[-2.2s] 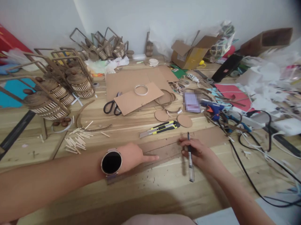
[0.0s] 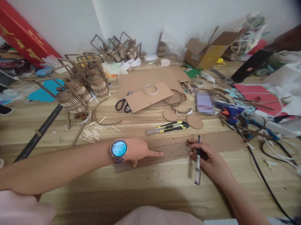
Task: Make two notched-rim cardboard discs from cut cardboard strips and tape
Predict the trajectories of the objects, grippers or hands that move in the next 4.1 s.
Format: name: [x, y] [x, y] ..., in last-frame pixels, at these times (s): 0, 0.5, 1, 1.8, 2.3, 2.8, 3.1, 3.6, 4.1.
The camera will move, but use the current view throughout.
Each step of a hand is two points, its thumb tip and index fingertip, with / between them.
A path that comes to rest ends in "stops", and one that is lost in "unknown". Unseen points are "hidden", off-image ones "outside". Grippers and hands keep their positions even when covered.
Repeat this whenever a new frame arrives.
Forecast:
black and clear pen: [198, 161] [198, 160] [198, 160] [242, 185] [187, 176] [182, 170] [216, 167] [193, 173] [197, 167]
left hand: [132, 163]/[162, 154] [146, 150]/[161, 155] unknown
right hand: [190, 152]/[189, 148] [190, 152]/[189, 148] [191, 152]/[189, 148] [211, 161]/[201, 157] [168, 166]/[166, 170] [165, 162]/[162, 166] [192, 158]/[190, 161] [173, 163]/[171, 168] [177, 159]/[175, 163]

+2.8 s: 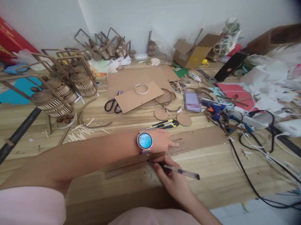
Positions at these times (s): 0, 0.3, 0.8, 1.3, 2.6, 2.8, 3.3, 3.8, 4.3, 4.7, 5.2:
black and clear pen: [173, 169] [203, 162] [183, 170] [187, 164] [197, 165] [200, 173] [147, 179] [148, 175] [192, 172] [178, 165] [135, 179]
left hand: [151, 147]/[156, 153] [150, 147]/[160, 154] [150, 148]/[157, 153] [151, 148]/[162, 152] [125, 159]/[143, 162] [124, 160]/[143, 161] [126, 159]/[142, 160] [124, 158]/[142, 161] [123, 159]/[143, 162] [113, 160]/[131, 163] [112, 161]/[130, 165]
right hand: [156, 162]/[154, 167] [182, 155]/[180, 158] [164, 162]/[162, 167] [168, 158]/[167, 162] [189, 154]/[180, 148] [179, 154]/[173, 147] [130, 173]/[127, 175] [131, 170]/[130, 174] [171, 155]/[169, 151] [162, 154]/[160, 150] [116, 176]/[111, 179]

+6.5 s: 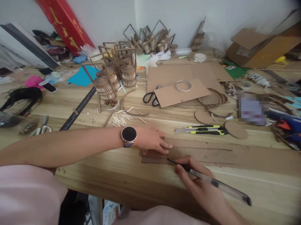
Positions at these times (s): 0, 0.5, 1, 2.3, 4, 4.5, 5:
black and clear pen: [207, 179] [167, 170] [181, 173] [177, 169] [217, 171] [197, 130] [176, 116]
narrow cardboard strip: [187, 154] [187, 154] [187, 154] [187, 154] [187, 154] [187, 154] [191, 141]
left hand: [146, 150]/[165, 157] [149, 148]/[164, 157] [147, 148]/[164, 156] [148, 148]/[161, 156] [145, 150]/[165, 157] [167, 150]/[169, 144] [174, 151]/[168, 145]
right hand: [179, 164]/[177, 167] [151, 162]/[149, 164] [164, 164]/[162, 165] [159, 161]/[158, 164] [190, 162]/[189, 167] [199, 127]/[196, 125] unknown

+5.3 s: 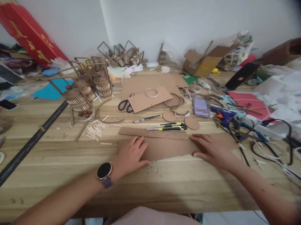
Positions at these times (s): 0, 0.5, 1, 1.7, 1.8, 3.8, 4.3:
yellow and black utility knife: [167, 127] [165, 127] [174, 119] [186, 173] [186, 175] [165, 151] [164, 149]
long wide cardboard strip: [175, 148] [173, 149] [166, 149] stops
left hand: [149, 163]/[146, 146] [141, 162]/[141, 145] [132, 157]/[136, 144] [142, 180]/[146, 165] [141, 180]/[145, 166] [165, 143]/[163, 131] [164, 143]/[163, 131]
right hand: [193, 152]/[189, 138] [173, 128]/[168, 123] [175, 127]/[173, 126] [180, 162]/[177, 170] [179, 163]/[177, 171] [172, 153]/[165, 150] [173, 153]/[166, 151]

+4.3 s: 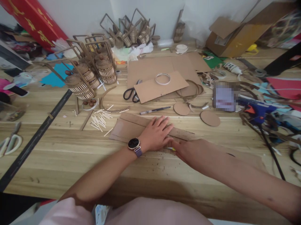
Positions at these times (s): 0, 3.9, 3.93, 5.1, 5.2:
yellow and black utility knife: [174, 149] [181, 151] [180, 151] [198, 158] [197, 157]
left hand: [173, 139]/[172, 125] [179, 139]/[179, 125] stops
right hand: [183, 151]/[175, 147] [194, 153]/[182, 152] [194, 152]/[182, 151] [210, 156]/[203, 157] [209, 157]/[202, 157]

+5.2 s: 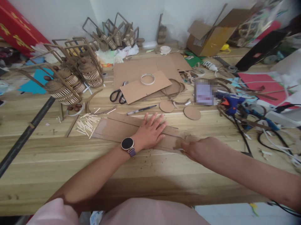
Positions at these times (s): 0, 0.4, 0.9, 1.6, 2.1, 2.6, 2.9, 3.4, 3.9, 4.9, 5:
yellow and black utility knife: [182, 150] [175, 148] [183, 150] [190, 151] [191, 152] [200, 154] [206, 156] [215, 159] [225, 161] [213, 158] [211, 157]
left hand: [165, 135]/[167, 123] [173, 134]/[172, 121] [172, 135]/[172, 122] [174, 135]/[175, 122] [184, 138]/[183, 125] [184, 139]/[183, 126] [185, 139]/[183, 126] [184, 139]/[183, 126] [184, 139]/[182, 126] [184, 138]/[182, 125] [182, 134]/[181, 123]
right hand: [192, 148]/[187, 149] [187, 147]/[178, 146] [193, 148]/[189, 151] [200, 149]/[198, 153] [202, 151]/[195, 153] [211, 154]/[208, 158] [216, 155]/[207, 156] [222, 158]/[216, 157] [233, 161]/[228, 160] unknown

